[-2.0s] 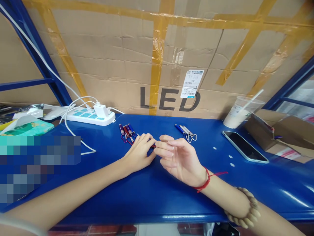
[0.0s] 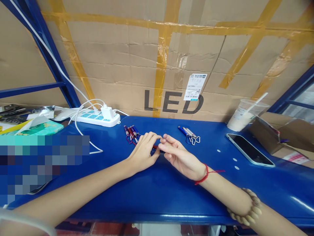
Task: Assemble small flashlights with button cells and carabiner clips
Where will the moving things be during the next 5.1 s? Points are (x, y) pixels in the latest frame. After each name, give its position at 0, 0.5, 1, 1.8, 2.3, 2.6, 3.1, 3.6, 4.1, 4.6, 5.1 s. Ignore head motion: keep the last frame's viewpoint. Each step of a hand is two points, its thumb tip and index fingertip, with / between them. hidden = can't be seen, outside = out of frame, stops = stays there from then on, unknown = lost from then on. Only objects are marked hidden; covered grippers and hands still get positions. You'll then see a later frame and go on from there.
left hand: (158, 148)/(162, 143) (158, 147)/(162, 144) (159, 147)/(162, 144) (158, 149)/(162, 144) (158, 147)/(160, 145) (159, 146)/(160, 145) (157, 148)/(160, 145) (156, 148)/(158, 145) (157, 140)/(159, 143) (153, 135)/(152, 137) (154, 133)/(153, 133)
right hand: (161, 144)/(162, 136) (159, 144)/(158, 133) (159, 144)/(157, 134) (158, 147)/(156, 140) (158, 144)/(154, 136) (157, 145)/(153, 134) (160, 140)/(155, 134) (162, 139)/(159, 133) (161, 140)/(158, 136) (156, 142)/(154, 139) (157, 147)/(154, 147)

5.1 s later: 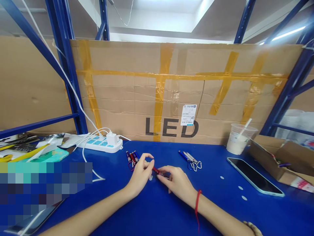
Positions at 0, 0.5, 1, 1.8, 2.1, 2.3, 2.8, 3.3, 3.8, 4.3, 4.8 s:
red mini flashlight with carabiner: (160, 172) (160, 174) (159, 177) (160, 180) (159, 179) (160, 177) (160, 172) (163, 176) (162, 172) (163, 172) (162, 176)
left hand: (156, 159)/(154, 159) (156, 163)/(155, 162) (152, 168)/(155, 164) (153, 168)/(156, 165) (153, 169)/(157, 165) (154, 167)/(156, 164) (154, 166)/(156, 164) (155, 167)/(157, 165) (148, 159)/(152, 156) stops
right hand: (159, 175)/(156, 175) (159, 176)/(157, 178) (156, 178)/(160, 183) (158, 183)/(160, 185) (157, 181)/(161, 185) (157, 177)/(157, 181) (160, 172)/(153, 171) (156, 173)/(158, 181) (158, 170)/(157, 177) (156, 173)/(159, 178) (155, 175)/(160, 184)

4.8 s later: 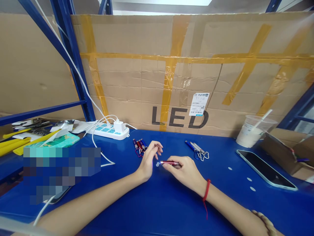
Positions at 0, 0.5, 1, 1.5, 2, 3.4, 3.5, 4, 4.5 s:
right hand: (162, 162)/(168, 170) (163, 162)/(163, 165) (164, 160)/(163, 162) (164, 161)/(161, 161) (164, 159)/(164, 164) (166, 155)/(168, 169) (168, 154)/(171, 170) (163, 162)/(161, 163) (171, 152)/(168, 159)

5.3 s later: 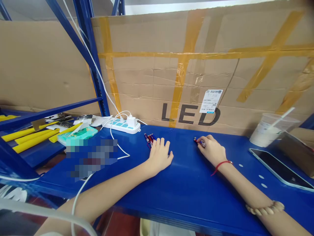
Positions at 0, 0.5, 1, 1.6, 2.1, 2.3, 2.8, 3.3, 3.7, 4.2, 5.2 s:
blue mini flashlight with carabiner: (160, 141) (161, 143) (186, 149) (179, 150) (177, 151) (177, 151) (176, 150) (182, 153) (182, 153) (181, 152) (183, 150)
purple-blue mini flashlight with carabiner: hidden hidden (168, 144) (160, 142) (160, 141) (160, 140) (160, 138) (163, 138) stops
left hand: (171, 151)/(168, 144) (179, 159)/(179, 155) (183, 161)/(187, 157) (175, 155)/(174, 151) (174, 151)/(172, 148) (174, 151)/(172, 149) (173, 152)/(170, 147) (174, 152)/(178, 145) (178, 156)/(182, 152) (177, 156)/(180, 152) (188, 172)/(207, 167)
right hand: (200, 144)/(198, 144) (189, 146)/(185, 144) (183, 149)/(179, 147) (180, 152)/(181, 153) (185, 141)/(189, 153) (187, 139)/(190, 152) (189, 136)/(196, 150) (192, 136)/(205, 152) (193, 139)/(206, 155) (195, 140)/(208, 157) (193, 136)/(189, 142)

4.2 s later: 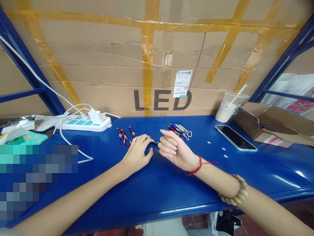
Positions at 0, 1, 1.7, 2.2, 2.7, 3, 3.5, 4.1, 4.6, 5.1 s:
left hand: (151, 148)/(155, 143) (160, 165)/(177, 156) (160, 162)/(166, 161) (152, 135)/(141, 156) (151, 136)/(140, 154) (151, 137)/(140, 154) (151, 135)/(140, 154) stops
right hand: (162, 130)/(178, 145) (165, 124)/(161, 132) (159, 128)/(157, 136) (158, 130)/(159, 138) (154, 134)/(157, 143) (154, 134)/(157, 143) (154, 134)/(157, 144) (153, 135)/(156, 143) (153, 136)/(156, 144) (147, 149)/(152, 148)

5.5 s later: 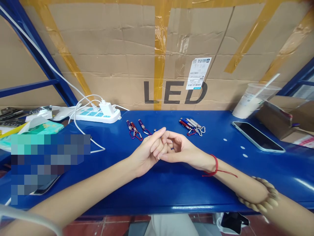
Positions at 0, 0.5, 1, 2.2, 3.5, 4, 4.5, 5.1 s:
left hand: (164, 127)/(150, 150) (170, 131)/(153, 156) (170, 131)/(159, 151) (157, 123)/(143, 143) (158, 121)/(145, 142) (166, 127)/(157, 155) (164, 124)/(150, 148) (157, 123)/(144, 141)
right hand: (161, 159)/(164, 145) (163, 163)/(163, 148) (163, 157)/(164, 147) (169, 133)/(156, 129) (171, 126)/(155, 122) (173, 125)/(156, 123) (174, 124)/(157, 125) (172, 127)/(156, 122)

